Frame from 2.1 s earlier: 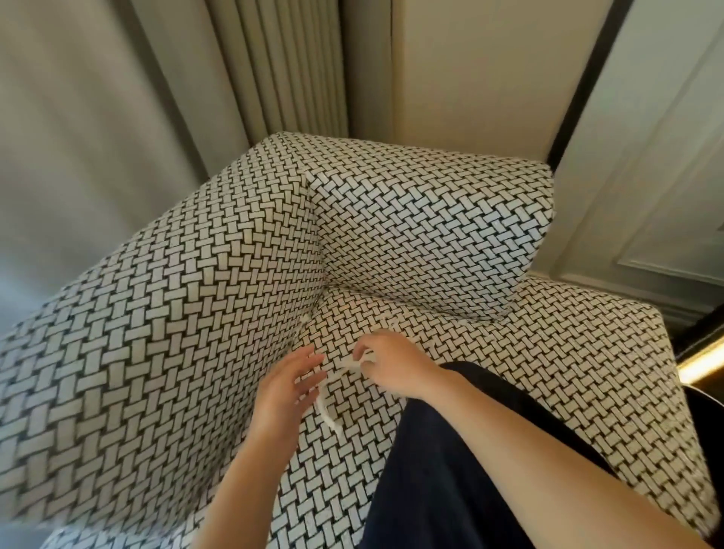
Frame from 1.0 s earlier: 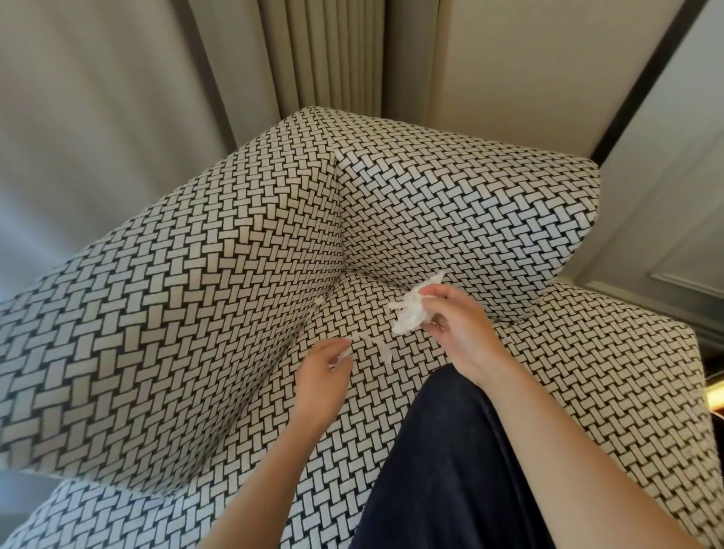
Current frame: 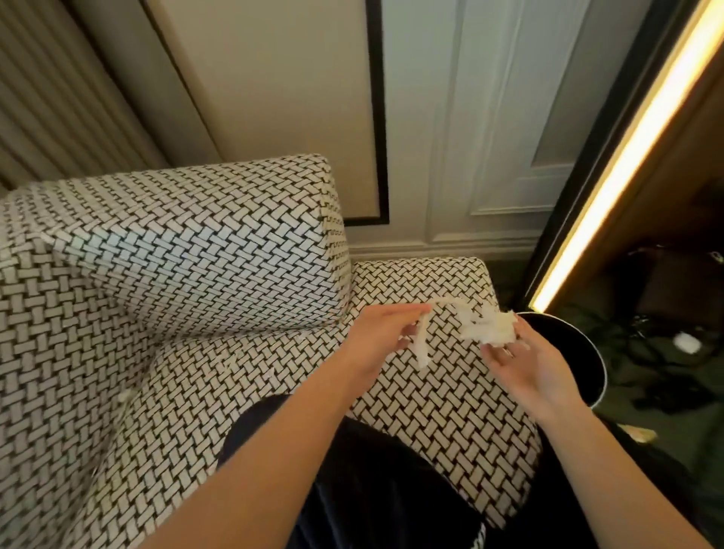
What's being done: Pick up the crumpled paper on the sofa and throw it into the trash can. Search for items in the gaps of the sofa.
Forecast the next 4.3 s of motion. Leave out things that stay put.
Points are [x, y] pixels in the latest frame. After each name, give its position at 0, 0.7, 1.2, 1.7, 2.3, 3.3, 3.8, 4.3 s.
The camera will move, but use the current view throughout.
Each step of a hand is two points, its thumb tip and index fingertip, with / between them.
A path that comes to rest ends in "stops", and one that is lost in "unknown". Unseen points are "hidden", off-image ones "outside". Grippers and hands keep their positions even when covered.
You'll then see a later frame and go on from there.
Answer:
large crumpled white tissue: [491, 326] [568, 331] hidden hidden hidden hidden hidden hidden
long white tissue strip: [425, 323] [546, 328] hidden hidden hidden hidden hidden hidden
left hand: [423, 311]/[436, 308] [554, 279]/[551, 265] [520, 295]/[529, 285] [427, 305]/[437, 296] [216, 378]/[230, 359] [248, 442]/[237, 398] stops
right hand: [508, 322]/[502, 310] [583, 340]/[561, 336] [597, 333]/[564, 322] [528, 325]/[518, 319] [324, 331]/[314, 326] [300, 360]/[294, 329] [317, 353]/[308, 334] [321, 364]/[319, 354]

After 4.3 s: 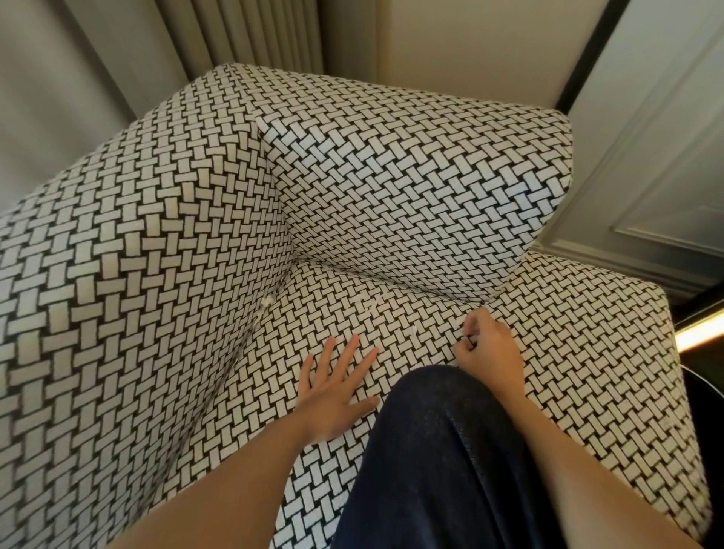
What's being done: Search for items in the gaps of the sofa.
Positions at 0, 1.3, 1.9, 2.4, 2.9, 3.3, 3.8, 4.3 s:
small white paper scrap: [369, 306] [369, 306] [366, 298] [413, 285] [571, 311] [682, 425] outside hidden
tiny white paper scrap: [412, 332] [412, 336] [439, 325] [468, 304] [564, 324] hidden hidden hidden
left hand: [379, 397]/[377, 346] [381, 399]/[377, 344] [368, 295]/[360, 288] [405, 294]/[407, 294] [545, 324]/[540, 315] [649, 417]/[626, 383] [601, 381]/[602, 371] [602, 383]/[598, 374]
right hand: [461, 341]/[463, 331] [412, 337]/[410, 334] [438, 335]/[432, 330] [458, 310]/[461, 297] [550, 325]/[554, 312] [633, 411]/[627, 391] outside outside

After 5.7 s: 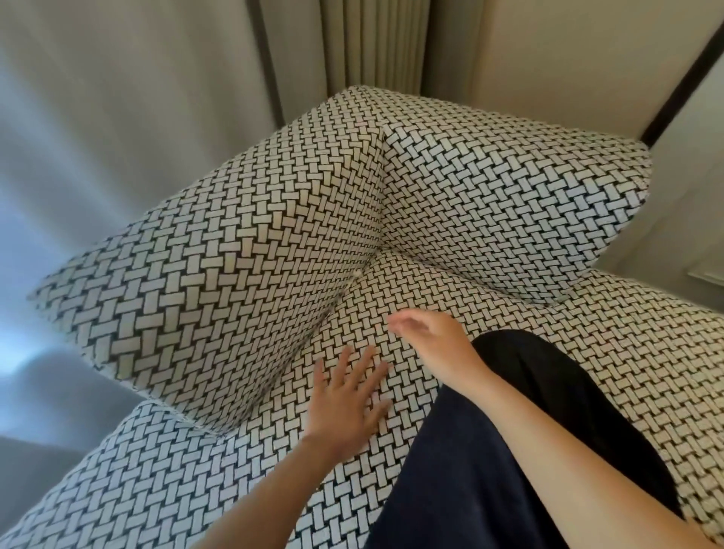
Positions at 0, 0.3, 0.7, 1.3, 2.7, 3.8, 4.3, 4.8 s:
small white tissue wad: [358, 273] [358, 273] [358, 273] [358, 273] [367, 261] [466, 278] [534, 310] [543, 310]
left hand: [392, 397]/[387, 352] [364, 360]/[361, 322] [354, 349]/[345, 312] [348, 352]/[343, 319] [348, 355]/[343, 321] [349, 354]/[347, 323] [455, 305]/[455, 273] [485, 284]/[466, 273]
right hand: [391, 320]/[381, 316] [381, 330]/[371, 321] [357, 303]/[373, 276] [339, 291]/[359, 269] [364, 268]/[368, 259] [452, 282]/[447, 289] [521, 308]/[512, 309] [533, 311]/[518, 311]

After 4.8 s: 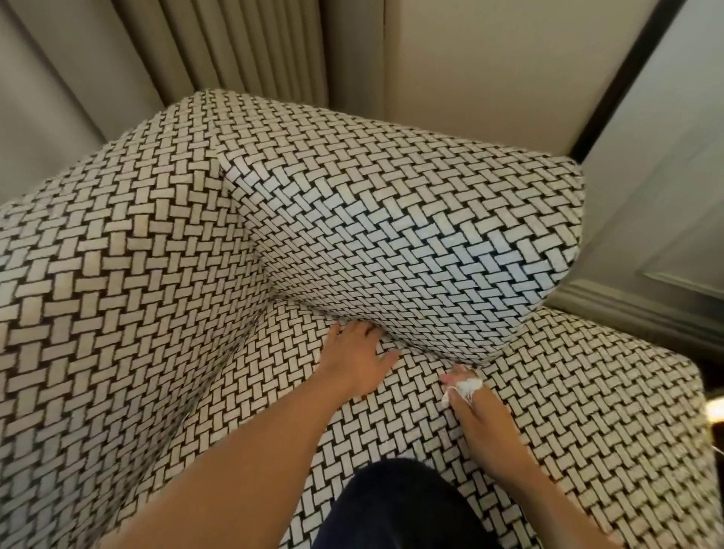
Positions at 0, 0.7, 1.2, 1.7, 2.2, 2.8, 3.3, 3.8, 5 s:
small white tissue wad: [464, 389] [460, 391] [605, 483] [612, 533] [666, 522] hidden hidden hidden hidden
left hand: [399, 344]/[382, 322] [415, 371]/[399, 339] [591, 479]/[605, 472] [600, 535]/[608, 523] [629, 499]/[649, 505] [606, 474]/[604, 459] [551, 394]/[560, 378] [298, 383]/[289, 341] [284, 391]/[287, 353]
right hand: [454, 387]/[436, 384] [442, 390]/[435, 395] [573, 470]/[584, 460] [590, 548]/[587, 504] [673, 523]/[679, 512] outside [663, 470]/[643, 449] [417, 383]/[414, 359] [357, 387]/[354, 386]

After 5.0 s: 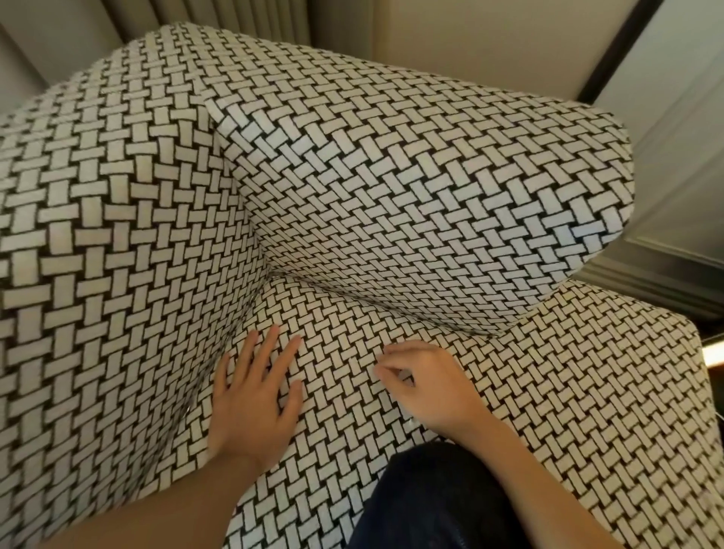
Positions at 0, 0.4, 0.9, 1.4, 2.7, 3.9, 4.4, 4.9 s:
silver coin: [402, 375] [387, 372] stops
right hand: [376, 366]/[370, 365] [400, 329]/[423, 307] [396, 316]/[419, 313] [391, 319]/[415, 311] [350, 293]/[369, 328] [341, 304]/[364, 304] [361, 331]/[347, 295] [340, 313]/[320, 294]

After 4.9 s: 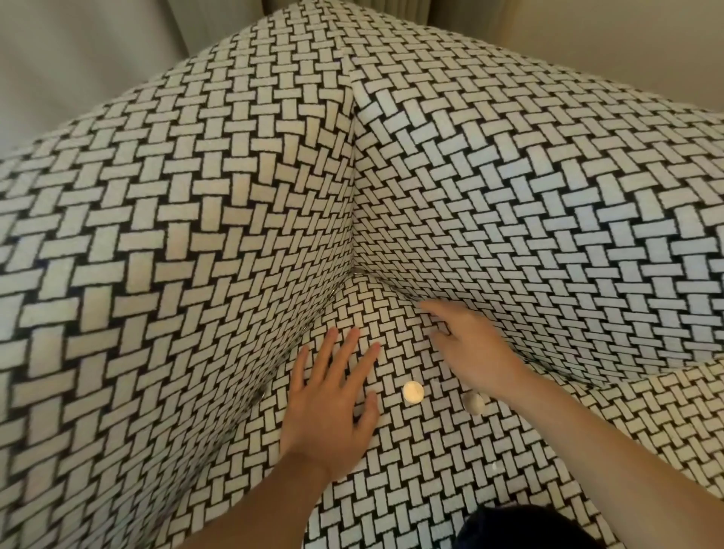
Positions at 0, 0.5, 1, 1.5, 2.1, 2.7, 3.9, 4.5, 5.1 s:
left hand: [373, 390]/[372, 343] [370, 383]/[372, 342] [372, 390]/[374, 344] [373, 392]/[373, 346] [371, 389]/[361, 341] [333, 438]/[338, 375] [329, 434]/[337, 374] stops
right hand: [429, 328]/[408, 303] [381, 293]/[413, 289] [390, 300]/[402, 298] [389, 304]/[407, 295] [387, 396]/[374, 344] [348, 322]/[358, 273] [360, 388]/[336, 353] [306, 320]/[333, 278] [310, 333]/[316, 295]

